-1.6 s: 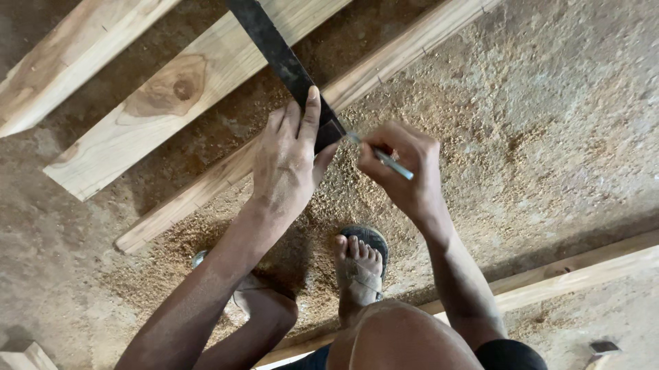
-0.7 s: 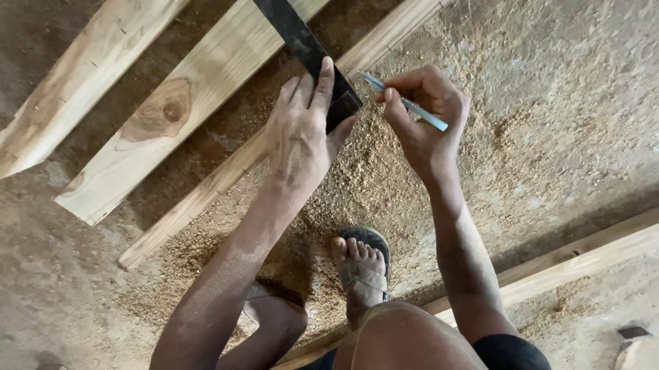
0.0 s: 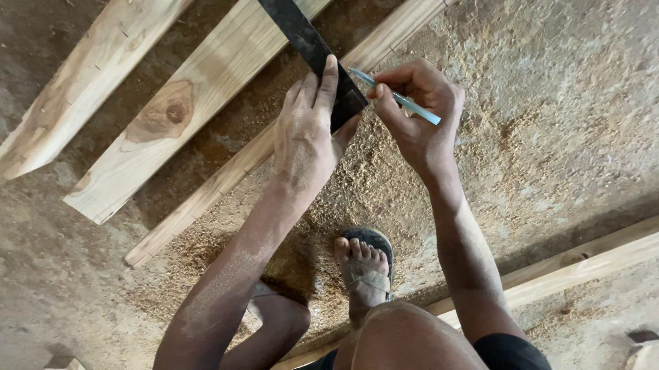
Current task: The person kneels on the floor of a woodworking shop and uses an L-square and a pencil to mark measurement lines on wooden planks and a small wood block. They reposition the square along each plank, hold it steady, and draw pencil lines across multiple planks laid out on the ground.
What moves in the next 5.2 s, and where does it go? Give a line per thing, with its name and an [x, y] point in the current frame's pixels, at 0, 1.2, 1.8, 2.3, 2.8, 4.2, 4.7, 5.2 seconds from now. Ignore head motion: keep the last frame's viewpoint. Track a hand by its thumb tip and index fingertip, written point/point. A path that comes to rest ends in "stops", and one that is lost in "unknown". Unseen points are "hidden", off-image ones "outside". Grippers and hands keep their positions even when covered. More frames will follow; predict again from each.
black metal L-square: [311, 47] [310, 48] [313, 51] [331, 30] [321, 29] [320, 20] stops
light blue pencil: [396, 97] [391, 104] [498, 114] [591, 51] [583, 54] hidden outside [435, 84]
thick wooden plank with brown streak: [91, 74] [91, 74] [91, 74] [91, 74] [91, 74] hidden outside outside
left hand: [358, 121]/[328, 56] [356, 123]/[329, 60] [362, 119]/[331, 56] [382, 119]/[353, 54] [382, 118]/[354, 54] [382, 110]/[354, 47] [384, 112]/[358, 45] [380, 106]/[352, 47]
right hand: [380, 84]/[380, 79] [379, 89]/[378, 93] [494, 89]/[484, 79] [562, 64]/[560, 49] [544, 75]/[555, 57] unknown

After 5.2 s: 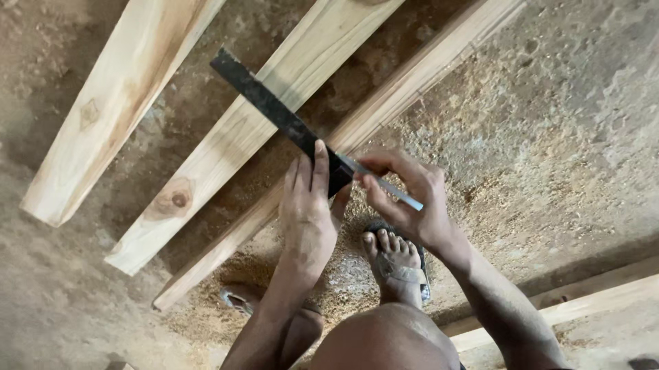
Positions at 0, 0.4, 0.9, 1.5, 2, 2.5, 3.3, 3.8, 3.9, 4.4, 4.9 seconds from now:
black metal L-square: [286, 121] [289, 118] [290, 120] [299, 109] [321, 85] stops
light blue pencil: [384, 184] [372, 171] [420, 192] [389, 179] [414, 164] [412, 165] [412, 159] [414, 159] [414, 159] [413, 159] [443, 163]
left hand: [350, 183]/[318, 142] [352, 184]/[320, 140] [352, 186]/[320, 139] [359, 180]/[330, 129] [384, 164]/[356, 106] [379, 165]/[353, 107] [380, 162]/[353, 105] [383, 162]/[354, 105] [383, 163]/[353, 106] [381, 162]/[353, 106] [389, 160]/[352, 111]
right hand: [368, 173]/[362, 156] [357, 167]/[352, 152] [399, 184]/[386, 175] [367, 173]/[364, 164] [389, 154]/[388, 148] [387, 155]/[384, 151] [387, 149]/[384, 147] [388, 148]/[386, 147] [389, 150]/[386, 147] [387, 151]/[386, 150] [432, 148]/[423, 138]

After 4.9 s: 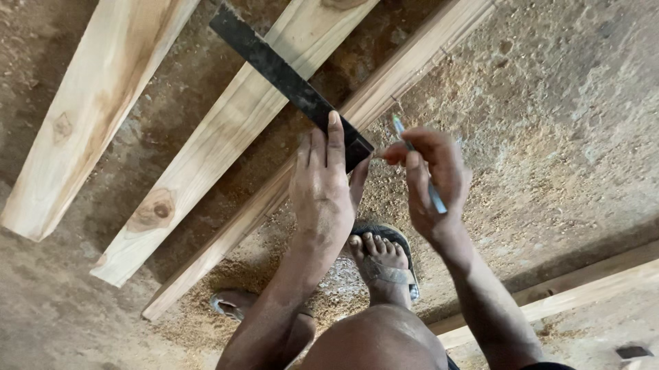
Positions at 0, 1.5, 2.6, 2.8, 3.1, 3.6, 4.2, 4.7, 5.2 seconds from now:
black metal L-square: [297, 90] [315, 38] [316, 34] [319, 37] [317, 72] [331, 89] [336, 87] [340, 90] [336, 83]
light blue pencil: [420, 166] hidden hidden hidden hidden [457, 216] [465, 225] [464, 170] [450, 161]
left hand: [370, 163]/[330, 115] [376, 107]/[343, 49] [386, 98]/[347, 33] [387, 100]/[349, 36] [385, 129]/[350, 89] [399, 159]/[360, 106] [405, 161]/[372, 106] [414, 169]/[377, 110] [402, 149]/[372, 100]
right hand: [408, 152]/[400, 142] [298, 76]/[289, 64] [284, 76]/[273, 55] [308, 64]/[297, 38] [406, 167]/[406, 144] [443, 211]/[445, 191] [461, 212]/[448, 195] [450, 154]/[430, 133] [420, 133]/[411, 111]

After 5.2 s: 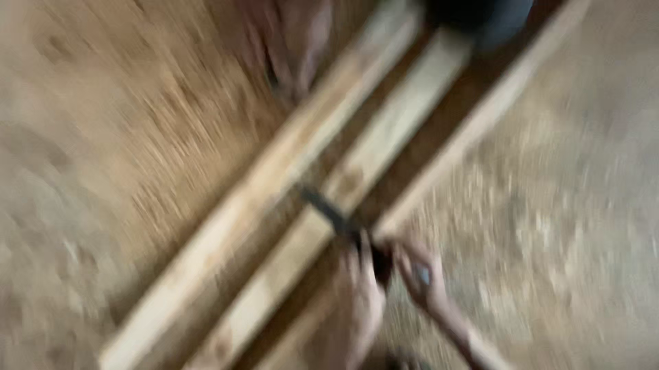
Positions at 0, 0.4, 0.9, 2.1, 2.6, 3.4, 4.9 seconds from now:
black metal L-square: [343, 226] [346, 208] [344, 198] [342, 228] [342, 227] [343, 227] [360, 201]
light blue pencil: [417, 267] [397, 244] [398, 235] [407, 257] [417, 259] [435, 273] [429, 250]
left hand: [387, 263]/[362, 233] [385, 252]/[361, 220] [386, 238]/[360, 207] [390, 275]/[364, 238] [393, 275]/[364, 239] [396, 277]/[365, 239] [408, 251]/[385, 211]
right hand: [395, 251]/[387, 239] [388, 240]/[384, 226] [389, 231]/[383, 218] [399, 251]/[390, 238] [397, 252]/[396, 243] [415, 262]/[413, 261] [410, 237]/[406, 231]

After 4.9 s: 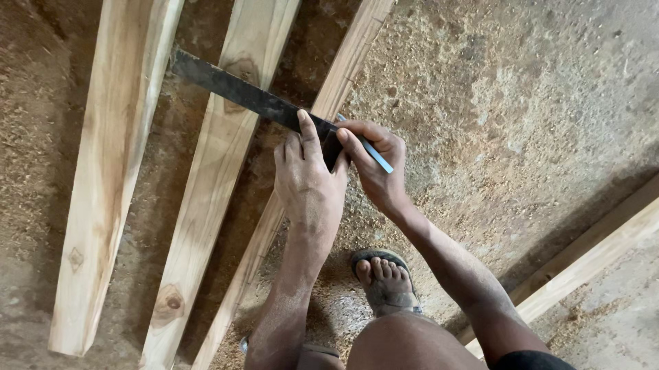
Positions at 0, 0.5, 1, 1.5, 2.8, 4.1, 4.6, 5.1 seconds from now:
black metal L-square: [264, 103] [262, 103] [263, 102] [268, 62] [268, 96] stops
light blue pencil: [367, 145] [367, 146] [371, 149] [365, 96] [370, 138] stops
left hand: [344, 151]/[300, 110] [345, 151]/[300, 109] [345, 148]/[300, 109] [342, 104]/[297, 69] [347, 145]/[303, 103] [349, 146]/[302, 106] stops
right hand: [341, 135]/[336, 127] [342, 133]/[338, 126] [346, 134]/[343, 132] [342, 86]/[336, 87] [344, 126]/[341, 116] [345, 128]/[342, 112] stops

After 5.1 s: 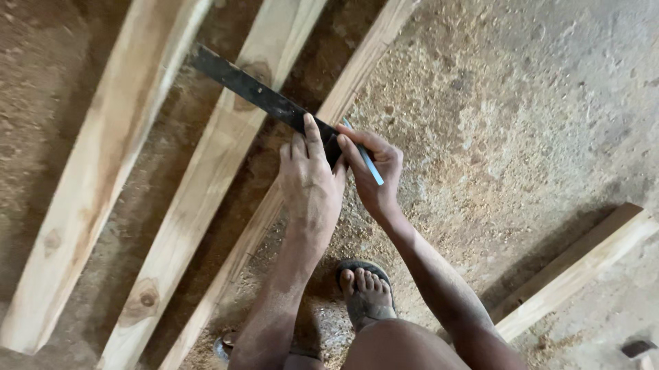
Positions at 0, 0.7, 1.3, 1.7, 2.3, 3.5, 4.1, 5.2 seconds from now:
black metal L-square: [272, 102] [273, 86] [276, 85] [275, 91] [274, 98] [274, 89] [272, 47] [317, 54]
light blue pencil: [364, 154] [357, 132] [356, 130] [392, 140] [357, 132] [427, 182] [420, 170] [428, 168]
left hand: [345, 161]/[307, 118] [340, 136]/[300, 99] [337, 134]/[297, 95] [341, 133]/[298, 97] [347, 150]/[304, 113] [342, 132]/[300, 96] [345, 93]/[299, 53] [366, 92]/[326, 53]
right hand: [345, 141]/[343, 129] [339, 121]/[338, 108] [337, 116]/[336, 103] [377, 116]/[370, 102] [340, 123]/[334, 113] [418, 175]/[416, 163] [410, 162]/[409, 148] [412, 173]/[410, 158]

